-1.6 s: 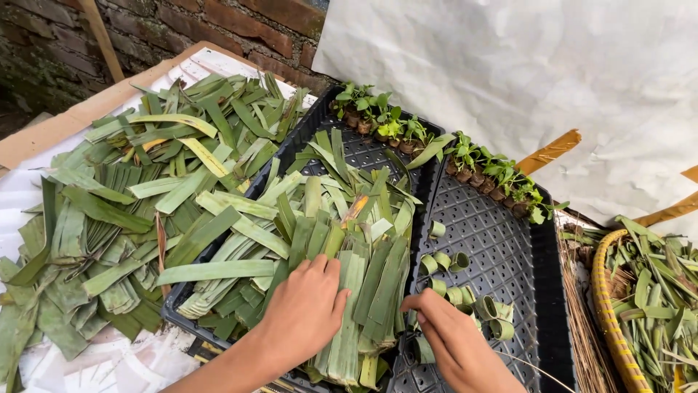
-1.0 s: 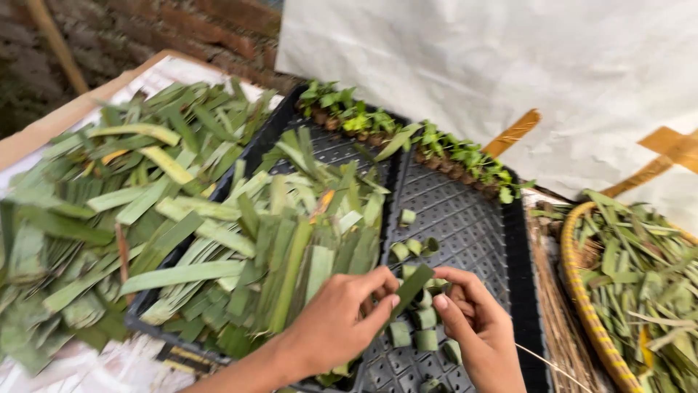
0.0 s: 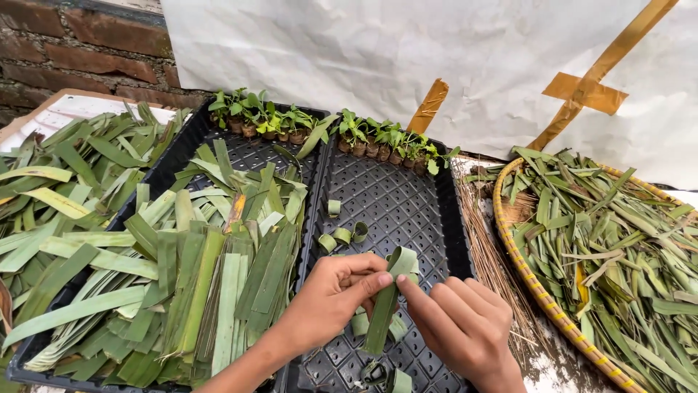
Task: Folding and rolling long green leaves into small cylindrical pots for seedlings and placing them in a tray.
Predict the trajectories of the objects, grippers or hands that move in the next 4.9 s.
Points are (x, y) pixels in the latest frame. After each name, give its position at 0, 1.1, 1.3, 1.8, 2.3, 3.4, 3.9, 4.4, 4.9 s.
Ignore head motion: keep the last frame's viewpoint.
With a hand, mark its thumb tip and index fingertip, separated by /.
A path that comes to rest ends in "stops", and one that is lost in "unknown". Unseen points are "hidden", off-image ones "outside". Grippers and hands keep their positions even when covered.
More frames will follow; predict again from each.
green leaf strip: (389, 293) (374, 272) (376, 270) (393, 274) (412, 268) (388, 253) (392, 258) (387, 253) (382, 252)
thin wooden stick: (496, 326) (496, 326) (496, 326) (496, 326) (496, 326) (469, 312) (480, 316) (476, 314) (468, 309)
left hand: (394, 275)/(394, 292) (371, 260)/(384, 247) (375, 263)/(387, 247) (378, 272)/(400, 261) (404, 281)/(403, 274) (381, 265)/(382, 263) (384, 271)/(384, 270) (382, 268)/(380, 265) (383, 266)/(379, 265)
right hand: (409, 296)/(402, 279) (369, 312)/(372, 267) (373, 313)/(375, 281) (390, 285)/(400, 289) (412, 277)/(419, 288) (410, 282)/(401, 277) (400, 284)/(398, 284) (398, 275)/(395, 275) (401, 276)/(398, 273)

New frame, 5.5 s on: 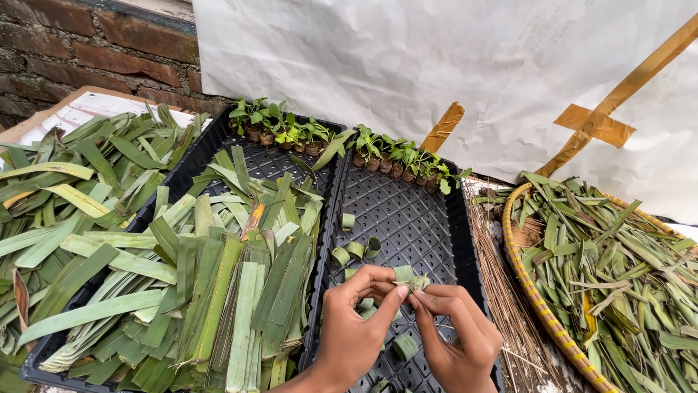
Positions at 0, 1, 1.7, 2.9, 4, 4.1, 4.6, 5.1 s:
green leaf strip: (404, 275) (419, 294) (423, 298) (414, 280) (411, 286) (412, 286) (396, 274) (390, 274)
thin wooden stick: (469, 333) (488, 344) (489, 339) (490, 342) (492, 342) (492, 342) (488, 340) (490, 331)
left hand: (405, 289)/(403, 286) (418, 308)/(416, 302) (419, 308)/(421, 305) (407, 286)/(411, 281) (404, 290)/(414, 284) (404, 291)/(415, 285) (391, 283)/(397, 277) (382, 277)/(391, 277)
right hand: (414, 301)/(421, 305) (426, 312)/(429, 326) (430, 316)/(430, 328) (425, 296)/(420, 294) (419, 303)/(419, 301) (420, 302)/(420, 303) (450, 301)/(448, 307) (443, 322)/(435, 304)

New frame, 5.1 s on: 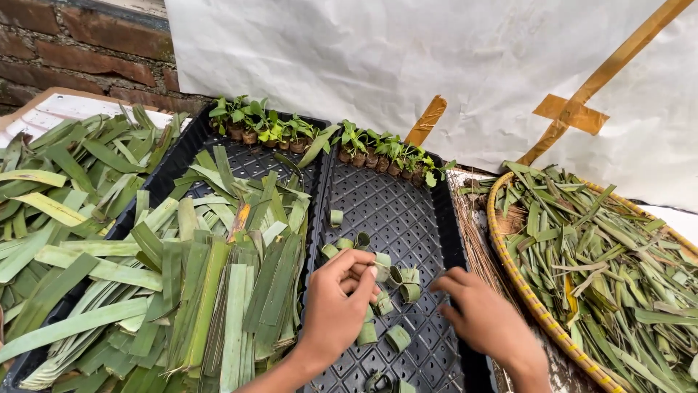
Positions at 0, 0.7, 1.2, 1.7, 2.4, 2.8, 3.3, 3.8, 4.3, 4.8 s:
green leaf strip: (382, 266) (381, 265) (392, 270) (397, 272) (404, 279) (402, 270) (413, 281) (404, 288) (402, 289) (401, 280)
thin wooden stick: (480, 317) (483, 306) (474, 309) (481, 326) (475, 320) (473, 306) (483, 320) (492, 335) (484, 331) (475, 324)
left hand: (374, 270)/(382, 269) (374, 270)/(381, 272) (384, 277)/(391, 274) (392, 286)/(395, 286) (393, 289)/(400, 287) (394, 282)/(399, 282) (401, 292)/(409, 292) (400, 288)/(401, 289) (397, 294)/(399, 294) (389, 279)/(398, 277)
right hand: (435, 310)/(426, 293) (421, 290)/(420, 293) (410, 295)/(402, 289) (413, 292)/(408, 293) (412, 293)/(404, 303) (418, 286)/(410, 302) (421, 293)/(413, 313) (416, 300)/(418, 314) (414, 298)/(407, 313) (411, 291)/(408, 305)

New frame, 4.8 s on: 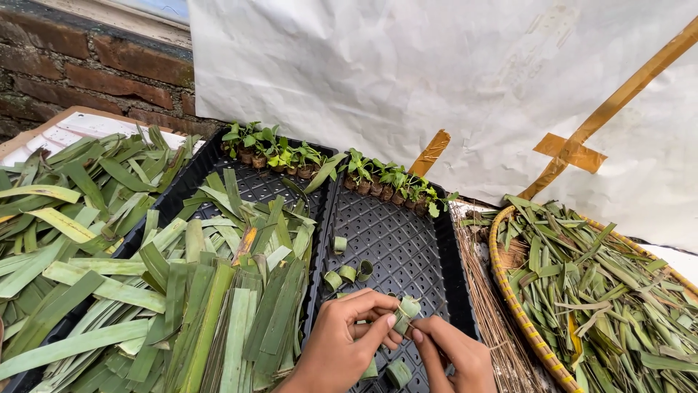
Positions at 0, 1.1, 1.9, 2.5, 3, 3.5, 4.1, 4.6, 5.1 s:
green leaf strip: (405, 317) (404, 314) (401, 322) (392, 301) stops
green leaf strip: (280, 306) (280, 306) (280, 306) (280, 306) (280, 306) (280, 306) (278, 328) (321, 364) (387, 352)
thin wooden stick: (480, 368) (472, 366) (470, 369) (483, 357) (467, 362) (450, 367) stops
left hand: (393, 316)/(401, 314) (402, 326)/(404, 326) (398, 327)/(398, 305) (381, 315)/(385, 312) (383, 316)/(382, 318) (204, 342)/(196, 328) (214, 335)/(212, 320) (319, 365)/(316, 376) (401, 327)/(395, 341)
right hand: (414, 329)/(411, 343) (409, 333)/(419, 349) (407, 335)/(405, 320) (424, 321)/(429, 333) (409, 328)/(417, 340) (288, 329)/(298, 330) (255, 303)/(255, 295) (354, 310)/(347, 308) (420, 322)/(411, 324)

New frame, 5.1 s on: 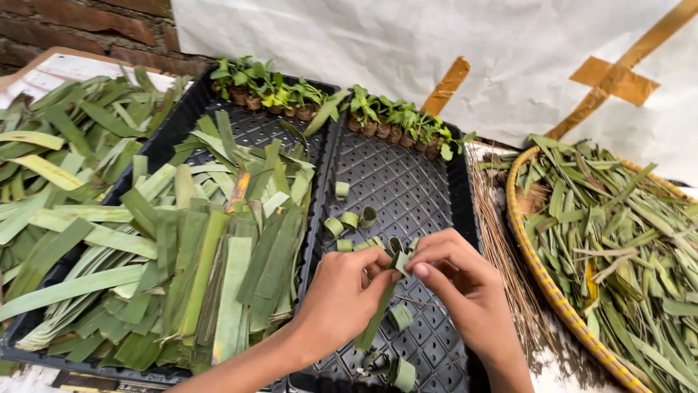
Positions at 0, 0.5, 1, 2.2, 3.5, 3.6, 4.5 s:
green leaf strip: (384, 297) (388, 283) (393, 278) (385, 276) (398, 266) (404, 270) (411, 260)
left hand: (398, 273)/(392, 287) (400, 268)/(400, 283) (401, 266)/(411, 271) (382, 256)/(392, 273) (389, 266)/(394, 266) (390, 267)/(397, 265) (402, 269)/(407, 261)
right hand: (417, 267)/(407, 270) (418, 270)/(415, 260) (412, 272)/(404, 252) (406, 270)/(407, 251) (401, 285)/(408, 275) (404, 278)/(407, 276) (408, 270)/(416, 276)

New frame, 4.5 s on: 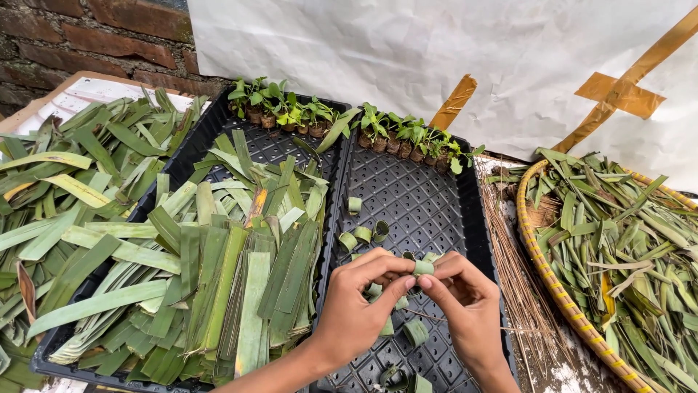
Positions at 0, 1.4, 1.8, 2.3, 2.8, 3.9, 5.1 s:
green leaf strip: (423, 271) (397, 257) (398, 261) (388, 253) (393, 257) (404, 262) (416, 280)
thin wooden stick: (474, 324) (474, 324) (475, 324) (504, 315) (472, 307) (494, 330) (506, 339)
left hand: (415, 279)/(421, 272) (395, 261)/(397, 261) (396, 264)/(398, 261) (386, 259)/(387, 259) (388, 265)/(389, 267) (398, 271)/(400, 271) (411, 294)/(412, 296)
right hand: (420, 281)/(428, 287) (436, 321)/(447, 301) (459, 316)/(446, 331) (444, 291)/(436, 287) (426, 289)/(421, 284) (418, 285)/(411, 278) (420, 301)/(416, 300)

